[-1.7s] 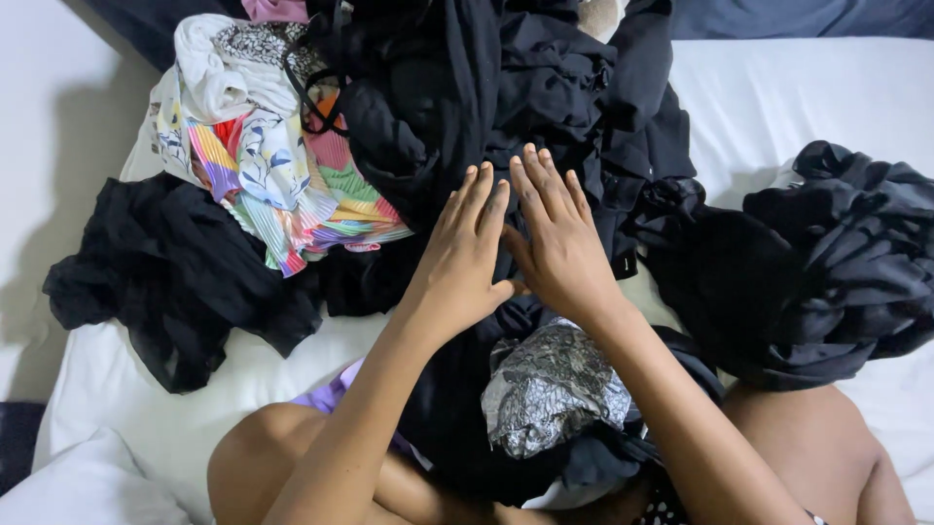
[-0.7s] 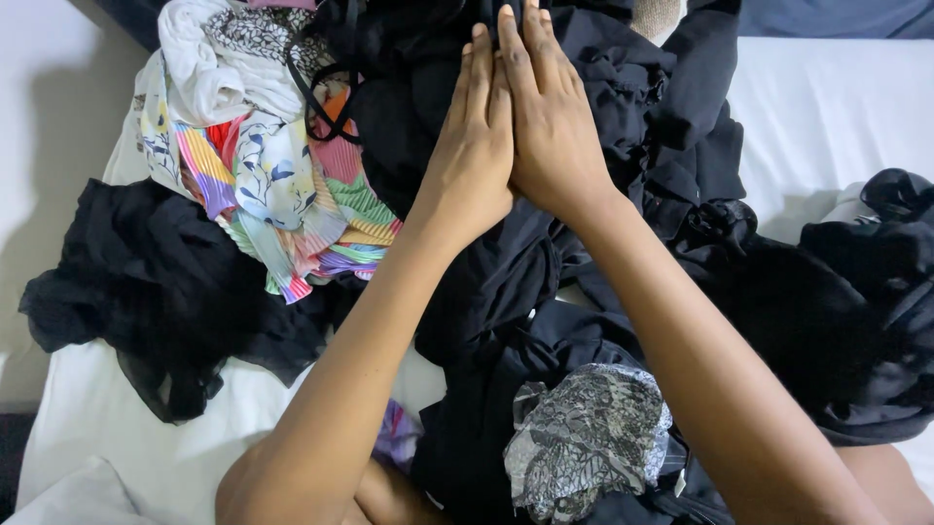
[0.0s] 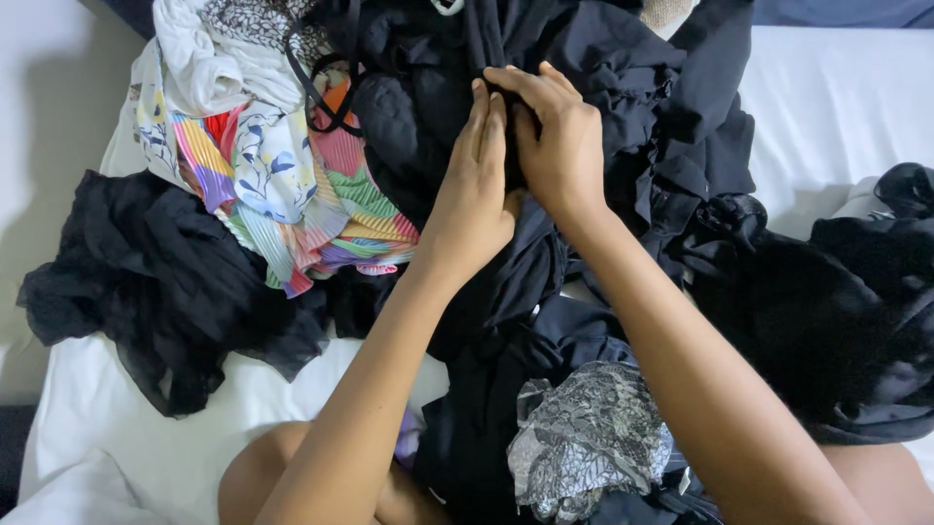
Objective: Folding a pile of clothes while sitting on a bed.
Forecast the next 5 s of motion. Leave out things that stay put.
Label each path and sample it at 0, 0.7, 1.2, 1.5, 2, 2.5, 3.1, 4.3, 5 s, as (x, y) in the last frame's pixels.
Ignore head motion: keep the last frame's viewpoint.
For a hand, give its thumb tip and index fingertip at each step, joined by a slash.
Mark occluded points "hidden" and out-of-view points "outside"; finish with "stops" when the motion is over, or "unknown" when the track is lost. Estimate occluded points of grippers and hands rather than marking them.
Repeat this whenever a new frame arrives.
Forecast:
black garment: (504, 124) (478, 150) (487, 180) (478, 207) (472, 241) (450, 277) (470, 303) (468, 328) (483, 388)
left hand: (507, 189)/(494, 93) (463, 160)/(463, 140) (474, 228)/(473, 206) (503, 283)/(494, 257) (422, 240)/(448, 233) (411, 259)/(419, 245) (477, 335)/(485, 312) (436, 355)/(444, 321) (486, 399)/(481, 348)
right hand: (514, 99)/(493, 64) (496, 236)/(484, 227) (530, 218)/(522, 231) (510, 214)/(524, 175) (513, 262)/(512, 245) (504, 295)/(484, 258) (489, 284)/(500, 230) (518, 366)/(505, 293) (504, 396)/(488, 322)

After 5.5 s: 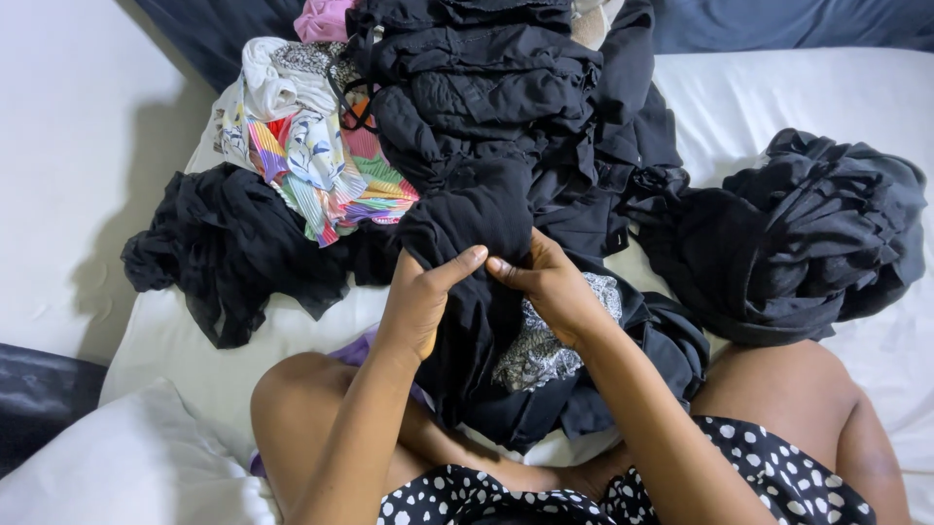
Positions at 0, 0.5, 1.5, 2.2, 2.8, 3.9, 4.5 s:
black garment: (473, 248) (481, 271) (496, 292) (514, 301) (519, 309) (506, 313) (505, 311)
left hand: (481, 256)/(477, 214) (494, 283)/(497, 255) (483, 253)/(501, 245) (495, 298)/(505, 283) (479, 310)/(489, 283) (422, 303)/(416, 318) (410, 282)/(427, 279)
right hand: (488, 262)/(481, 228) (504, 265)/(491, 233) (568, 237)/(526, 256) (568, 275)/(549, 259) (606, 251)/(588, 224) (617, 267)/(619, 221) (613, 307)/(636, 197)

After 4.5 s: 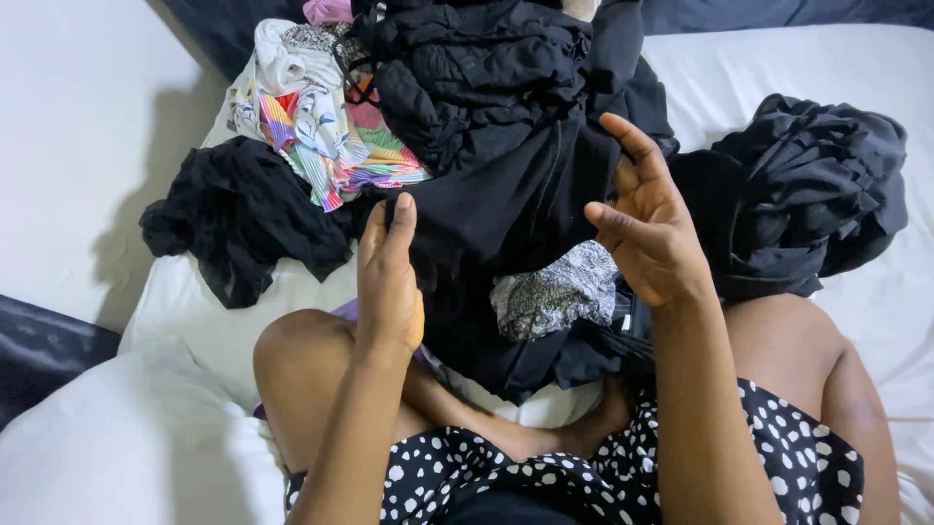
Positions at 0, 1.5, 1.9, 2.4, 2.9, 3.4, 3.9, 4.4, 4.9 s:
black garment: (489, 226) (487, 244) (490, 247) (477, 233) (476, 254) (465, 254) (466, 244) (463, 235) (456, 240)
left hand: (401, 200)/(418, 204) (410, 214)/(434, 205) (441, 231)/(460, 215) (435, 193)/(466, 197) (431, 216)/(465, 210) (396, 208)/(434, 206) (366, 208)/(420, 199) (360, 203)/(410, 193) (370, 205)/(426, 184)
right hand: (585, 212)/(607, 115) (560, 200)/(540, 182) (542, 228)/(545, 166) (522, 193)/(520, 132) (524, 208)/(517, 186) (514, 234)/(509, 224) (550, 200)/(550, 176) (563, 204)/(564, 130) (538, 192)/(506, 224)

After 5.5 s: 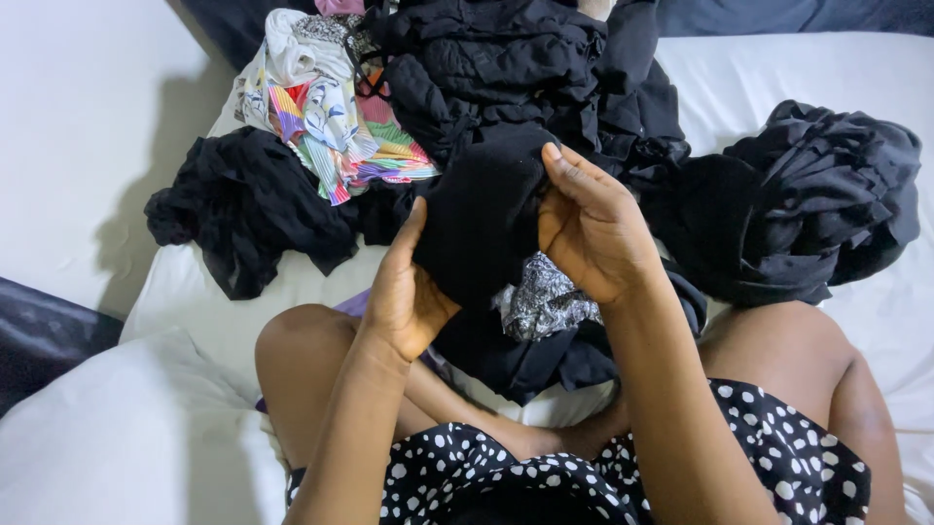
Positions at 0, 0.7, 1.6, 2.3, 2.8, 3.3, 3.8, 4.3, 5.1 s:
black garment: (479, 222) (467, 239) (434, 214) (434, 198) (427, 183) (409, 169) (408, 140) (474, 156) (498, 155)
left hand: (420, 208)/(466, 210) (425, 211)/(459, 205) (375, 173)/(406, 155) (372, 149)/(378, 142) (343, 121)/(356, 105) (377, 127)/(334, 82) (386, 80)/(333, 17) (475, 147)/(433, 79) (487, 143)/(448, 72)
right hand: (556, 151)/(529, 151) (519, 179)/(501, 171) (500, 177)/(490, 171) (531, 142)/(520, 153) (507, 173)/(508, 199) (476, 247)/(511, 231) (432, 263)/(416, 250) (569, 115)/(518, 130) (517, 171)/(520, 90)

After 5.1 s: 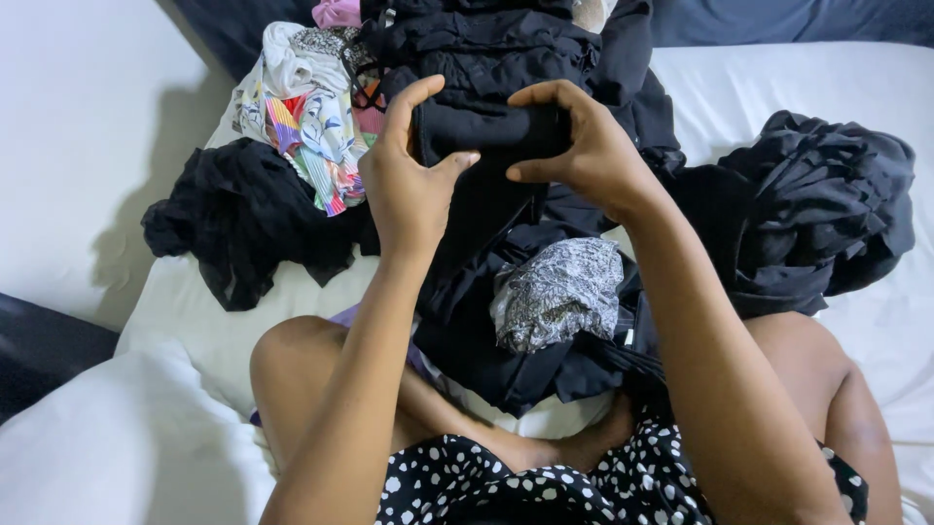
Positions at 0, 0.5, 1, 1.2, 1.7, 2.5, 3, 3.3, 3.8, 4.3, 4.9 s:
black garment: (489, 168) (494, 210) (498, 220) (496, 225) (486, 244) (502, 248) (490, 249) (491, 247) (476, 258) (470, 263) (467, 264)
left hand: (477, 156)/(437, 85) (482, 198)/(450, 188) (478, 207)/(448, 209) (468, 201)/(446, 192) (462, 206)/(474, 205) (495, 270)/(487, 232) (489, 249)/(462, 237) (481, 227)/(454, 229) (455, 201)/(446, 230) (447, 200)/(446, 224) (440, 202)/(449, 202)
right hand: (508, 183)/(511, 103) (535, 200)/(540, 164) (538, 208)/(550, 195) (535, 195)/(561, 166) (516, 249)/(506, 211) (529, 253)/(523, 220) (538, 234)/(526, 212) (535, 212)/(528, 194) (503, 249)/(510, 186) (514, 278)/(483, 218) (488, 298)/(477, 203)

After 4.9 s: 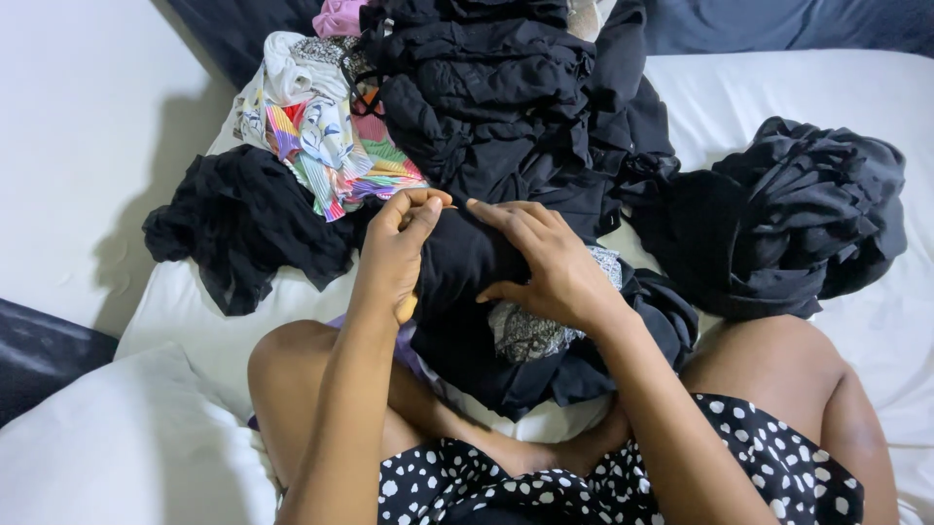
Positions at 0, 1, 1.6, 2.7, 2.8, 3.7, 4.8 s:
black garment: (464, 262) (493, 239) (508, 246) (508, 250) (505, 255) (530, 258) (515, 271)
black-and-white patterned cloth: (543, 321) (543, 321) (575, 421) (565, 426) stops
left hand: (438, 202)/(447, 202) (489, 244)/(473, 213) (468, 212)/(466, 209) (500, 189)/(465, 203) (500, 185)/(467, 203) (516, 193)/(498, 186) (497, 204)/(493, 221)
right hand: (485, 296)/(473, 202) (528, 213)/(522, 198) (541, 218)/(528, 225) (528, 217)/(532, 202) (512, 226)/(536, 204) (571, 198)/(544, 203) (547, 226)/(526, 229)

